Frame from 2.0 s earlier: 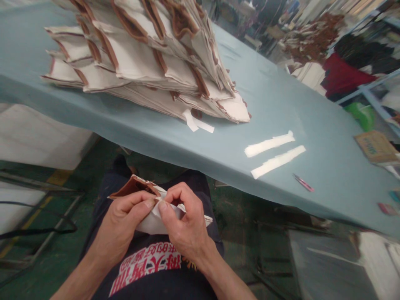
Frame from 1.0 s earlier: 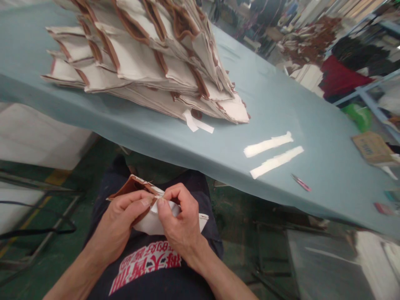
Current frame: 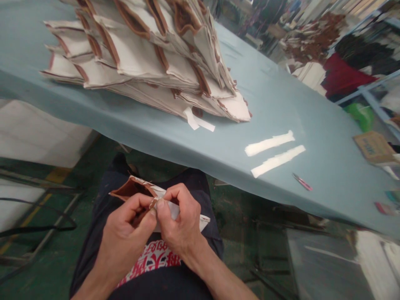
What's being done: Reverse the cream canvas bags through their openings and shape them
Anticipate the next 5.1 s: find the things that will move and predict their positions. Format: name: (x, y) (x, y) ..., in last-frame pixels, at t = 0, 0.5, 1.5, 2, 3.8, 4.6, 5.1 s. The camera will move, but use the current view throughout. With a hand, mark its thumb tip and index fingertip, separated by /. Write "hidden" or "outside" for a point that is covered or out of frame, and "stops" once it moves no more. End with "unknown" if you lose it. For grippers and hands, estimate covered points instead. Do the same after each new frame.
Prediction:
cream canvas bag with brown lining: (155, 212) (160, 221) (168, 228) (164, 232) (170, 237) (172, 236) (168, 240)
left hand: (159, 208)/(157, 213) (154, 214)/(159, 219) (164, 208)/(168, 219) (145, 206)/(150, 219) (158, 209)/(146, 236) (149, 234)/(130, 264) (139, 251)/(115, 286)
right hand: (161, 202)/(164, 207) (154, 207)/(166, 212) (177, 216)/(171, 172) (151, 221)/(185, 214) (176, 216)/(175, 228) (175, 229)/(177, 227) (191, 214)/(184, 214)

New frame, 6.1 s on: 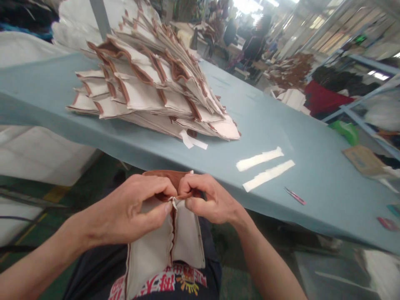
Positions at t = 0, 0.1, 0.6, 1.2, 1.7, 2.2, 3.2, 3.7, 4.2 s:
cream canvas bag with brown lining: (164, 235) (164, 235) (160, 228) (153, 231) (149, 239) (148, 246) (152, 238) (148, 241) (146, 242)
left hand: (166, 199)/(170, 211) (169, 198)/(170, 211) (165, 201)/(169, 212) (161, 205)/(161, 216) (153, 197)/(144, 215) (155, 201)/(152, 218) (138, 209)/(163, 210) (148, 208)/(157, 209) (154, 208)/(144, 219)
right hand: (187, 205)/(191, 204) (186, 204)/(190, 203) (179, 202)/(175, 203) (174, 198)/(169, 205) (166, 201)/(163, 201) (163, 208)/(181, 209) (161, 207)/(170, 211) (168, 211)/(164, 220) (172, 208)/(166, 215)

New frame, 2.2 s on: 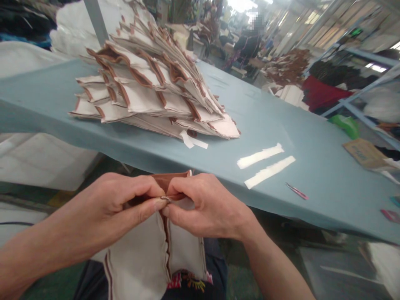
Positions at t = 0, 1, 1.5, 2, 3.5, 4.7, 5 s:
cream canvas bag with brown lining: (156, 242) (159, 235) (155, 238) (154, 239) (156, 216) (174, 228) (198, 222)
left hand: (160, 200)/(159, 216) (144, 208)/(168, 209) (154, 207)/(163, 208) (159, 207)/(150, 218) (151, 216)/(135, 236) (148, 194)/(140, 203) (177, 192)/(185, 199)
right hand: (168, 206)/(186, 206) (167, 205)/(176, 209) (173, 209)/(170, 218) (177, 206)/(171, 214) (167, 219)/(182, 207) (199, 205)/(212, 200) (193, 203)/(209, 196)

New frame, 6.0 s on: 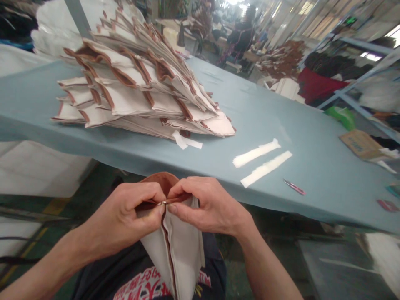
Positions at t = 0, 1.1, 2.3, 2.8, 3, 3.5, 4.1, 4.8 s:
cream canvas bag with brown lining: (175, 242) (166, 245) (169, 256) (165, 253) (168, 252) (171, 251) (160, 252) (159, 249)
right hand: (168, 206)/(170, 206) (164, 211)/(164, 214) (168, 221)/(165, 228) (162, 218)/(163, 226) (165, 213)/(167, 221) (173, 212)/(176, 227) (172, 223)/(166, 230) (174, 213)/(185, 204)

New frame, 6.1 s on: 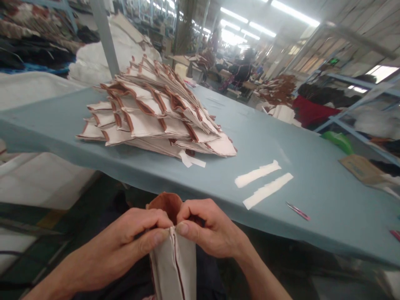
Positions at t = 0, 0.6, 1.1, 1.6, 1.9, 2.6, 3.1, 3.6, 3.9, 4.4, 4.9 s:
cream canvas bag with brown lining: (173, 254) (174, 253) (174, 255) (177, 263) (171, 262) (168, 262) (168, 270) (167, 270) (170, 273) (169, 272) (165, 276)
left hand: (165, 228)/(165, 248) (164, 224)/(167, 243) (177, 218)/(161, 249) (181, 229)/(168, 260) (178, 235)/(162, 260) (169, 228)/(156, 254) (168, 245)/(143, 266) (167, 240)/(151, 264) (163, 242)/(152, 263) (160, 247)/(153, 267) (161, 249)/(144, 275)
right hand: (166, 236)/(183, 235) (166, 255)/(185, 237) (175, 230)/(189, 231) (173, 246)/(196, 240) (169, 251)/(184, 239) (164, 250)/(184, 241) (155, 264)/(176, 245) (150, 266)/(177, 246) (160, 259)/(177, 247) (170, 244)/(171, 253) (169, 245)/(173, 247)

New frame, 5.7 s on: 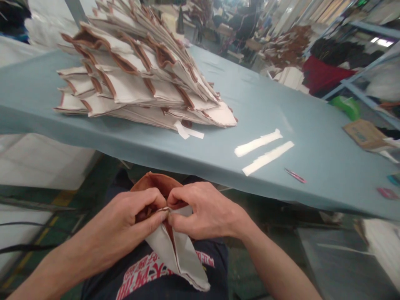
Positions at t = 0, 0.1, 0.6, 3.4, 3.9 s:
cream canvas bag with brown lining: (170, 236) (171, 235) (172, 229) (165, 178) (181, 188)
small folded white strip: (187, 131) (187, 131) (187, 131) (182, 128) (201, 155)
left hand: (163, 210)/(159, 225) (164, 212)/(159, 227) (162, 207)/(162, 219) (166, 165)/(164, 181) (192, 157)/(204, 172)
right hand: (173, 220)/(175, 216) (173, 222)/(177, 219) (171, 213)/(177, 215) (179, 131)/(183, 135) (196, 149)/(196, 161)

